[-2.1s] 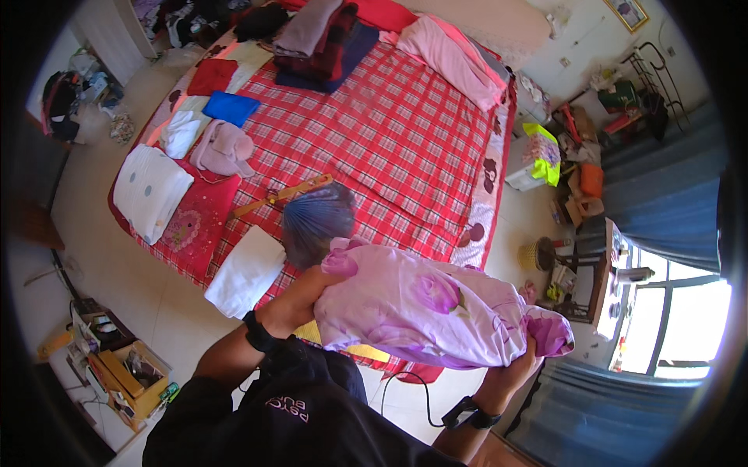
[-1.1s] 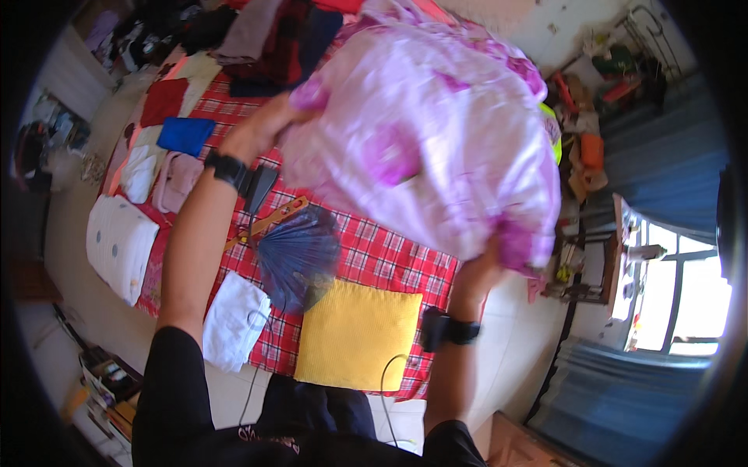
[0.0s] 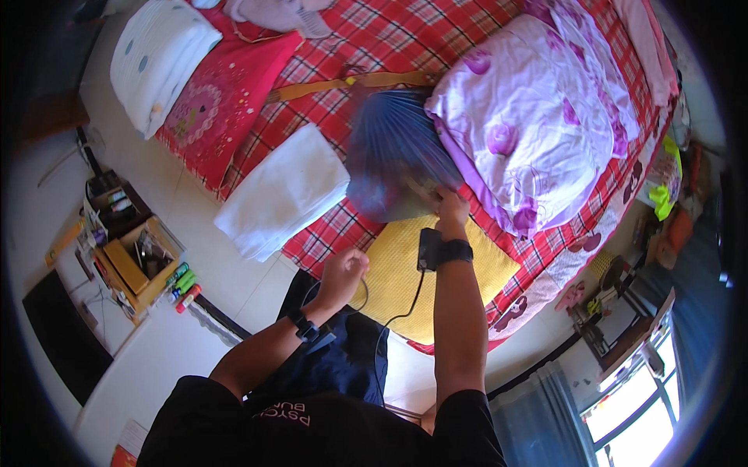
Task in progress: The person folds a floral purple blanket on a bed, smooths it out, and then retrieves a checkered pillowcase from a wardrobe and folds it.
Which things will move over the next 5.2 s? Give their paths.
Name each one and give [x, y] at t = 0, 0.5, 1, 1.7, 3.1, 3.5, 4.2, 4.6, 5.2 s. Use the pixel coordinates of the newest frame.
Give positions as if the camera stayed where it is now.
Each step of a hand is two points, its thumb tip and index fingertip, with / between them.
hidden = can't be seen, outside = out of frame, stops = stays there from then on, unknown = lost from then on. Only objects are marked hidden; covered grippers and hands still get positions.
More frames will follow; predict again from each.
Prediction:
blue pleated hand fan: [403, 154] [389, 256] [486, 310] [490, 297] [490, 297] [490, 297] [490, 297] hidden hidden
left hand: [361, 258]/[364, 262] [314, 282]/[319, 284] [294, 300]/[298, 302] [190, 311]/[193, 312] [119, 226]/[119, 230] [74, 73]/[75, 73] [84, 62]/[83, 65] unknown
right hand: [433, 184]/[434, 186] [439, 300]/[437, 288] [450, 336]/[448, 328] [365, 358]/[371, 359] [109, 80]/[111, 83] [144, 83]/[150, 85] unknown

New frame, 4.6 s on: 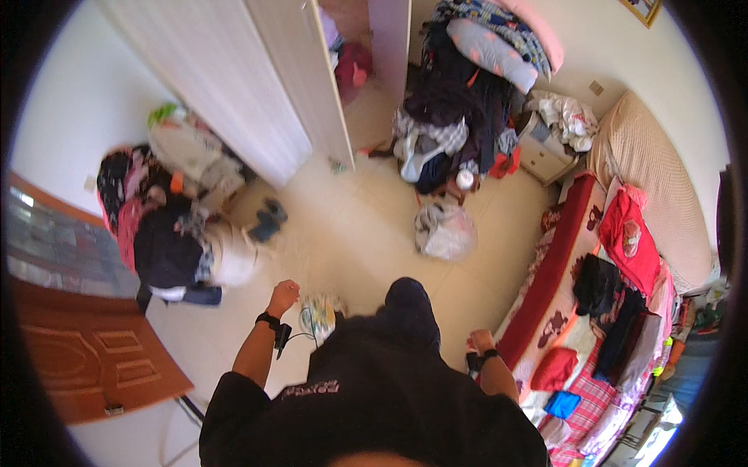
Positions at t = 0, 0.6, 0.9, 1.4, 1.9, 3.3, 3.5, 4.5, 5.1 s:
left hand: [296, 289]/[297, 294] [287, 224]/[289, 227] [287, 204]/[290, 206] [285, 174]/[288, 176] [313, 182]/[316, 184] [357, 92]/[361, 95] [362, 84]/[365, 87] [342, 73]/[343, 75] [342, 72]/[343, 74]
right hand: [467, 344]/[467, 345] [430, 144]/[429, 145] [400, 102]/[398, 105] [341, 60]/[342, 62] [301, 66]/[303, 70] [214, 72]/[209, 71] [210, 80]/[205, 79] [249, 64]/[247, 62] [235, 64]/[226, 65]

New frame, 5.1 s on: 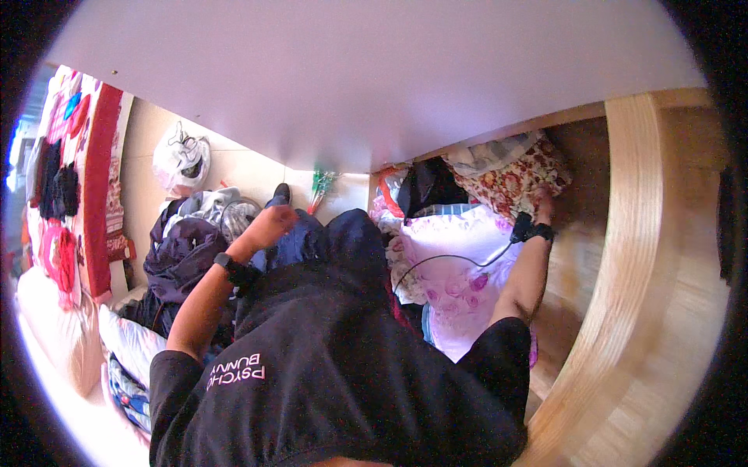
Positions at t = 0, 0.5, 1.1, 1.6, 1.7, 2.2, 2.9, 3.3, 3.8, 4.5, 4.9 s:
gray checkered pillowcase: [491, 153] [491, 153] [491, 153] [486, 167] [464, 164] [467, 165] [487, 207] [465, 291] [332, 344] [265, 252] [121, 225]
brown floral cloth: [514, 181] [510, 188] [501, 212] [482, 191] stops
left hand: [292, 220]/[293, 222] [315, 237]/[314, 239] [428, 224]/[427, 221] [444, 214]/[436, 211] [423, 211]/[418, 206] [414, 202]/[408, 188] [454, 180]/[455, 194] [479, 248]/[489, 254] [348, 272]/[365, 256] [188, 206]/[177, 196] [55, 214]/[51, 207]
right hand: [528, 183]/[543, 181] [534, 174]/[544, 167] [475, 215]/[493, 218] [513, 196]/[525, 173] [505, 164]/[514, 150] [516, 131]/[525, 124] [520, 268]/[534, 255] [436, 342]/[465, 338] [372, 364]/[421, 317] [425, 222]/[471, 202] [212, 205]/[224, 203]

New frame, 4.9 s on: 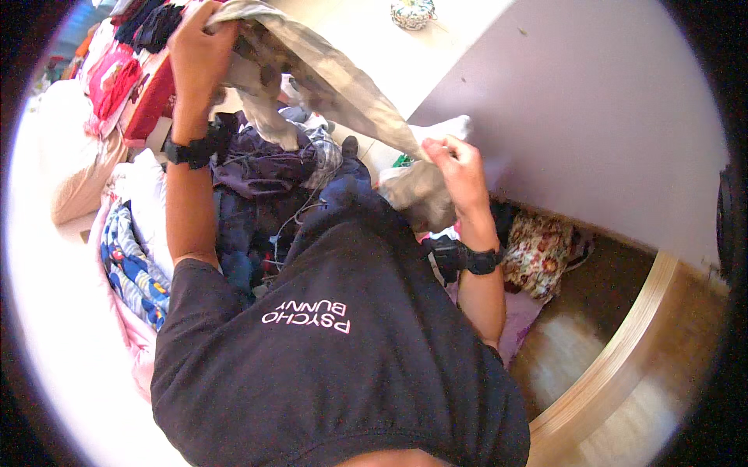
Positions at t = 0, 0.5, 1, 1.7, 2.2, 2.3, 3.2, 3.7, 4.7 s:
gray checkered pillowcase: [327, 91] [256, 34] outside outside outside outside outside outside hidden
left hand: [226, 16]/[222, 6] [152, 35]/[148, 32] [224, 49]/[223, 46] outside outside outside outside outside unknown
right hand: [426, 145]/[425, 148] [368, 4]/[368, 11] outside outside unknown

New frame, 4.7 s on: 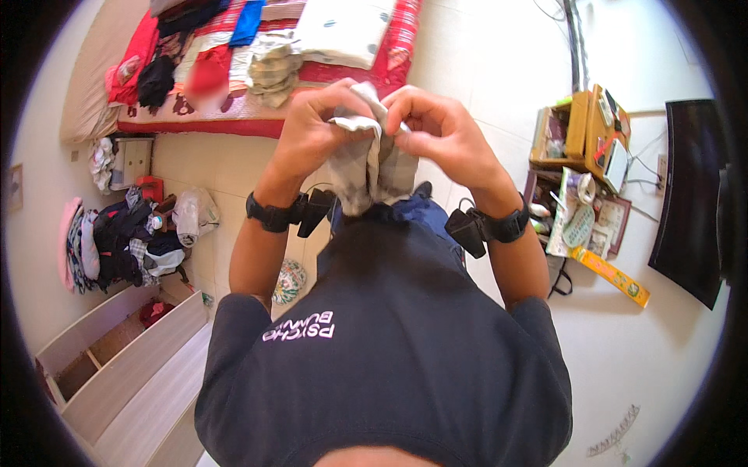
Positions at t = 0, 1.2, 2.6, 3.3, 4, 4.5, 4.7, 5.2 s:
gray checkered pillowcase: [369, 158] outside hidden hidden hidden outside outside outside
left hand: [373, 132]/[372, 122] outside outside outside unknown
right hand: [403, 136]/[395, 127] outside unknown

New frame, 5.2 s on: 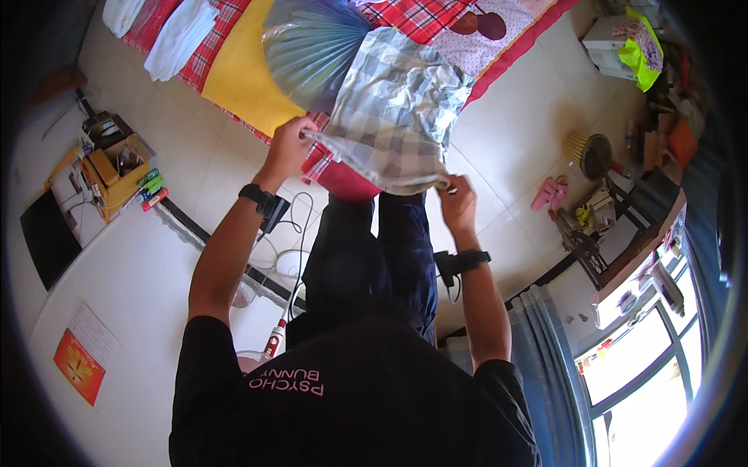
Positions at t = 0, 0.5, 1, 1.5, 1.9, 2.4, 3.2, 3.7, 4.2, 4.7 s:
gray checkered pillowcase: [392, 111] [411, 92] [409, 91] [429, 92] [446, 35] [441, 32] stops
left hand: [312, 136]/[314, 127] [376, 42]/[371, 25] [390, 101]/[393, 75] [415, 88]/[424, 67] [413, 36]/[413, 13] [432, 83]/[442, 53] [383, 184]/[386, 171] [292, 259]/[299, 252] unknown
right hand: [443, 185]/[446, 178] [460, 94]/[472, 101] [445, 106]/[455, 115] [439, 127]/[435, 116] [494, 25]/[502, 4] [421, 140]/[428, 117] [450, 190]/[457, 165] [607, 372]/[656, 319] unknown

